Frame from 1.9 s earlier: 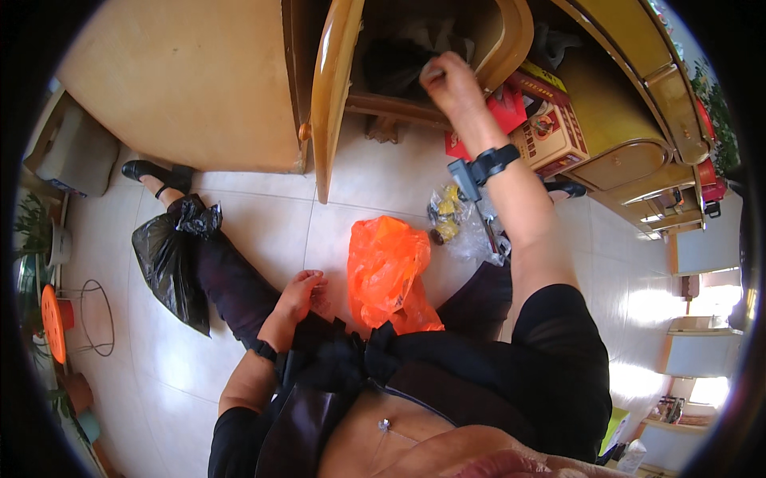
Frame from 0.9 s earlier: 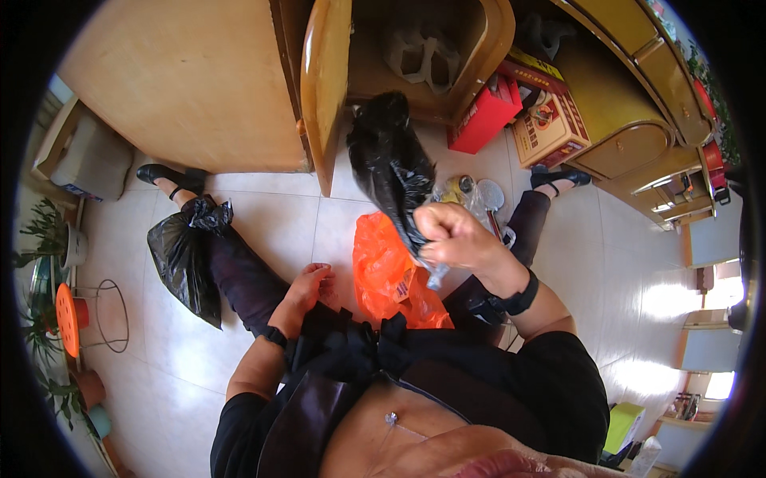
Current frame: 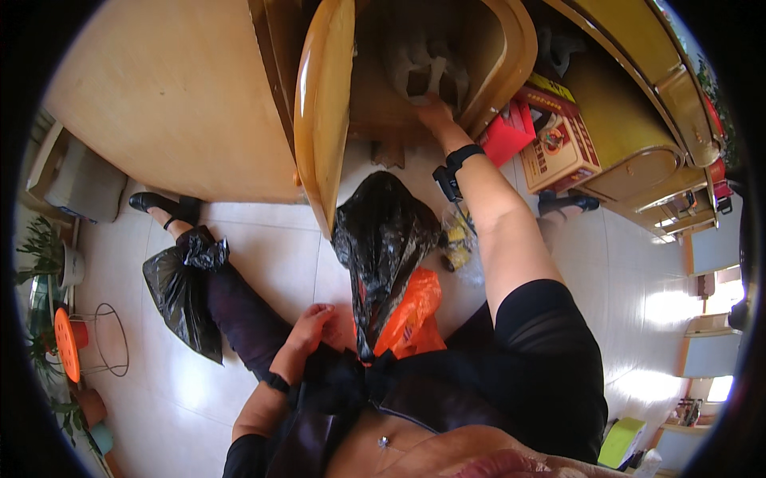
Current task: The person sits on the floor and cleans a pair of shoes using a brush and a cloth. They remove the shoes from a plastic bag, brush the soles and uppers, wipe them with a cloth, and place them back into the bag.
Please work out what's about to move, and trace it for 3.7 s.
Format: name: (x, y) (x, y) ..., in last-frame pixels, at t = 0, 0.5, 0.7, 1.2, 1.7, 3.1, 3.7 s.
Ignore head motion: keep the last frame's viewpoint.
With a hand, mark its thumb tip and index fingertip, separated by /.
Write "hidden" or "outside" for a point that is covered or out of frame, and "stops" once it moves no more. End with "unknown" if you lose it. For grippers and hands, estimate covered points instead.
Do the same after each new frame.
white shoe bag: (413, 66) (413, 66) (413, 66) (413, 66) (413, 66) (391, 107) (387, 110)
white shoe bag: (448, 74) (445, 75) (445, 69) (442, 92) (435, 93) (435, 105) (435, 105)
right hand: (410, 104)/(424, 94) (434, 93)/(436, 92) (440, 80)/(442, 80) (435, 135)/(434, 132) (411, 116)/(412, 105) (374, 177)/(371, 161) (383, 183)/(383, 165)

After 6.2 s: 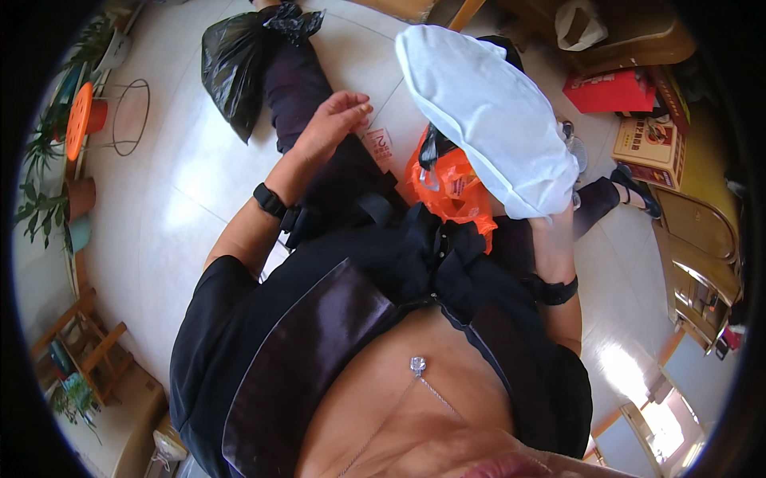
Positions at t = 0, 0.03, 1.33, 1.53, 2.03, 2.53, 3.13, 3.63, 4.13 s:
white shoe bag: (488, 117) (484, 117) (377, 81) (370, 85) (370, 83) (372, 85) (403, 115) (396, 107) (386, 86)
tan fleece-lined shoe: hidden hidden (401, 117) (381, 121) (382, 116) (385, 130) (447, 128) (451, 144) (448, 161)
left hand: (365, 105)/(369, 100) (359, 101)/(362, 96) (377, 119)/(372, 114) (354, 105)/(349, 108) (368, 87)/(370, 98) (353, 83)/(350, 81) (352, 71)/(362, 78) (337, 49)/(338, 57) (322, 40)/(324, 40)
right hand: (559, 166)/(540, 142) (552, 162)/(534, 138) (426, 98)/(429, 95) (433, 90)/(434, 85) (391, 122)/(390, 101) (376, 140)/(385, 129) (431, 134)/(443, 128) (455, 166)/(470, 150) (476, 219)/(487, 211)

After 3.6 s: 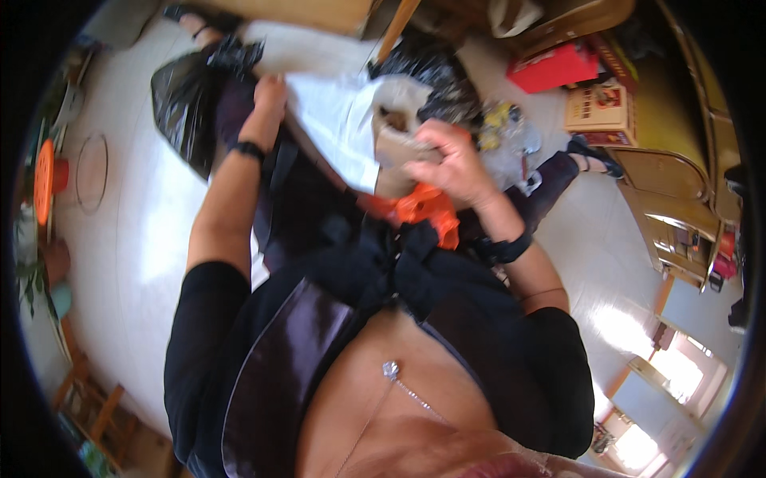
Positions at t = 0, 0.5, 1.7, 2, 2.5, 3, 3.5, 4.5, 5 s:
white shoe bag: (345, 122) (329, 106) (317, 117) (278, 107) stops
tan fleece-lined shoe: (401, 149) (401, 166) (405, 165) (400, 151) (393, 143) (375, 147) (376, 149) (385, 152) (386, 149)
left hand: (281, 75)/(282, 82) (265, 68)/(267, 67) (339, 104)/(347, 95) (326, 91)/(345, 99) (318, 87)/(338, 90) (320, 96)/(328, 90) (319, 101)/(327, 94) (321, 106)/(333, 93) (316, 111)/(331, 94)
right hand: (409, 170)/(420, 152) (438, 217)/(447, 207) (453, 220)/(468, 205) (459, 191)/(464, 179) (434, 187)/(441, 168) (432, 209)/(431, 202) (436, 214)/(433, 208) (446, 207)/(445, 201) (444, 205)/(446, 194)

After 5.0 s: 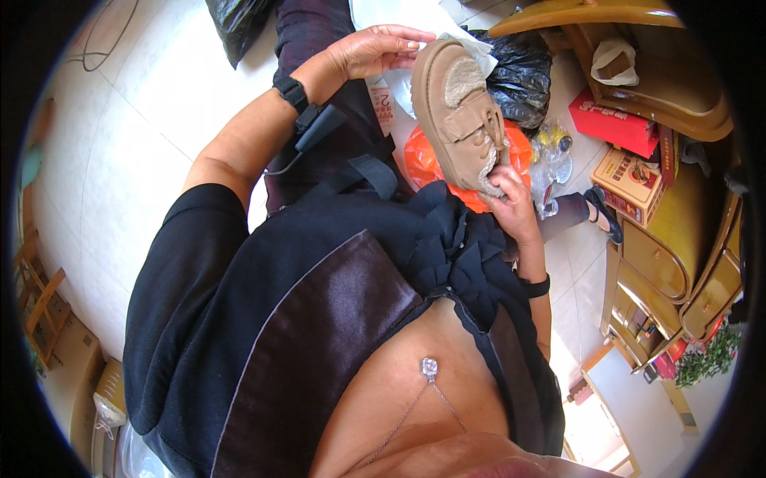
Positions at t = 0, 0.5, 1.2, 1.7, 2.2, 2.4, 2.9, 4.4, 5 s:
tan fleece-lined shoe: (461, 117) (458, 119) (471, 114) (484, 116) (492, 119) (490, 119) (478, 115) (459, 93) (448, 73)
left hand: (415, 44)/(436, 38) (417, 46)/(434, 37) (416, 41)/(425, 33) (410, 34)/(420, 28) (399, 37)/(413, 25) (399, 36)/(416, 25) (402, 39)/(427, 24) (396, 35)/(404, 30) (413, 36)/(417, 32)
right hand: (483, 194)/(491, 186) (468, 194)/(482, 183) (488, 190)/(485, 184) (477, 195)/(477, 191) (464, 195)/(470, 160) (462, 197)/(465, 166) (458, 204)/(457, 191) (577, 79)/(592, 76) (606, 62)/(617, 65)

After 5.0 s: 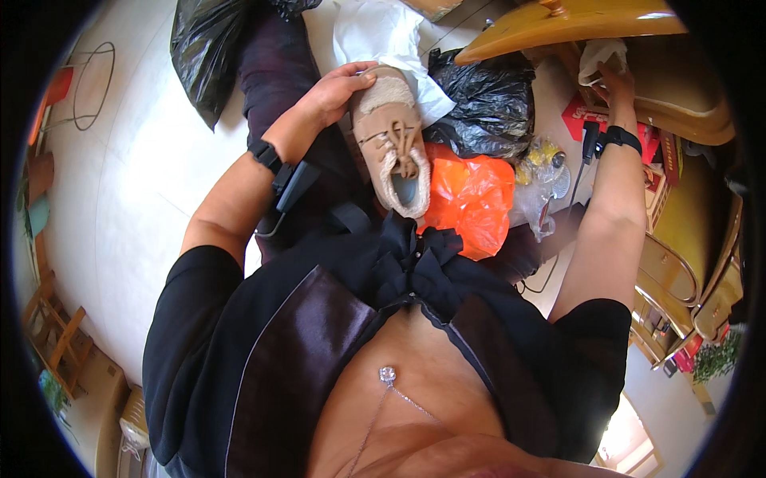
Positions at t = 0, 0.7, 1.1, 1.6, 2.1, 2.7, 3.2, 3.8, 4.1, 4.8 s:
white shoe bag: (602, 60) (563, 156) (489, 169) (376, 152) (388, 167) (391, 156) (396, 139) (398, 143) (377, 82) (393, 139)
tan fleece-lined shoe: (391, 137) (384, 149) (361, 213) stops
tan fleece-lined shoe: hidden (584, 216) (526, 244) (403, 208) (405, 203) (409, 193) (435, 195) (437, 242) (451, 196) (430, 155)
left hand: (374, 74)/(381, 65) (374, 73)/(380, 79) (384, 105)/(391, 107) (403, 184)/(408, 159) (382, 172)/(383, 157) (396, 138)/(395, 136) (362, 84)/(349, 76) (348, 32)/(348, 41) outside/(319, 11) (401, 133)/(399, 116)
right hand: (596, 60)/(609, 60) (567, 216)/(578, 206) (502, 246)/(520, 231) (428, 217)/(417, 202) (448, 211)/(430, 192) (424, 219)/(419, 198) (429, 205)/(437, 185) (429, 237)/(431, 225) (465, 254)/(487, 243) (455, 250)/(450, 243)

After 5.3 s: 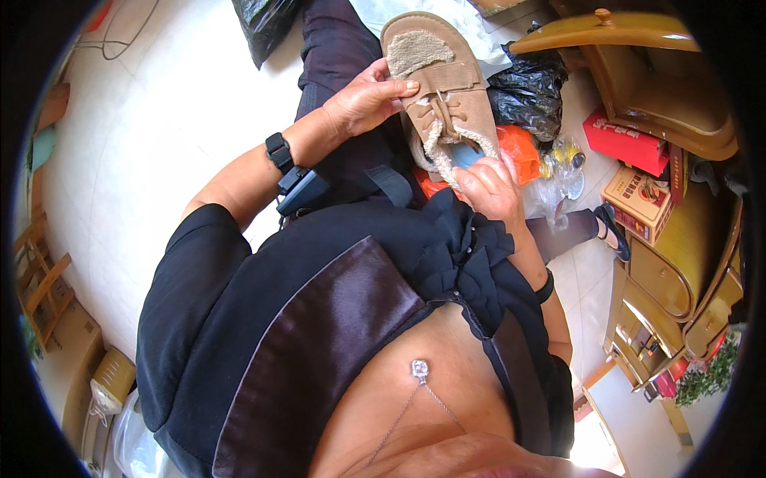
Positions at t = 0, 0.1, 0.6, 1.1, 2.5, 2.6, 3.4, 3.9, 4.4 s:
tan fleece-lined shoe: (418, 146) (418, 146) hidden hidden (434, 123) (435, 123) (485, 181) (507, 193) (522, 228)
tan fleece-lined shoe: (439, 98) (439, 98) (438, 95) (436, 106) (355, 68) (356, 69) (381, 78) (408, 71) (458, 106)
left hand: (416, 85)/(421, 58) (415, 85)/(421, 59) (411, 86)/(418, 63) (410, 83)/(419, 64) (310, 41)/(328, 32) (311, 42)/(329, 32) (338, 29)/(362, 22) (362, 18)/(385, 19) (429, 27)/(435, 39)
right hand: (461, 185)/(456, 173) (461, 187)/(459, 174) (456, 192)/(454, 175) (494, 159)/(501, 140) (427, 169)/(430, 158) (430, 167)/(434, 155) (491, 185)/(494, 146) (513, 206)/(493, 152) (498, 216)/(497, 200)

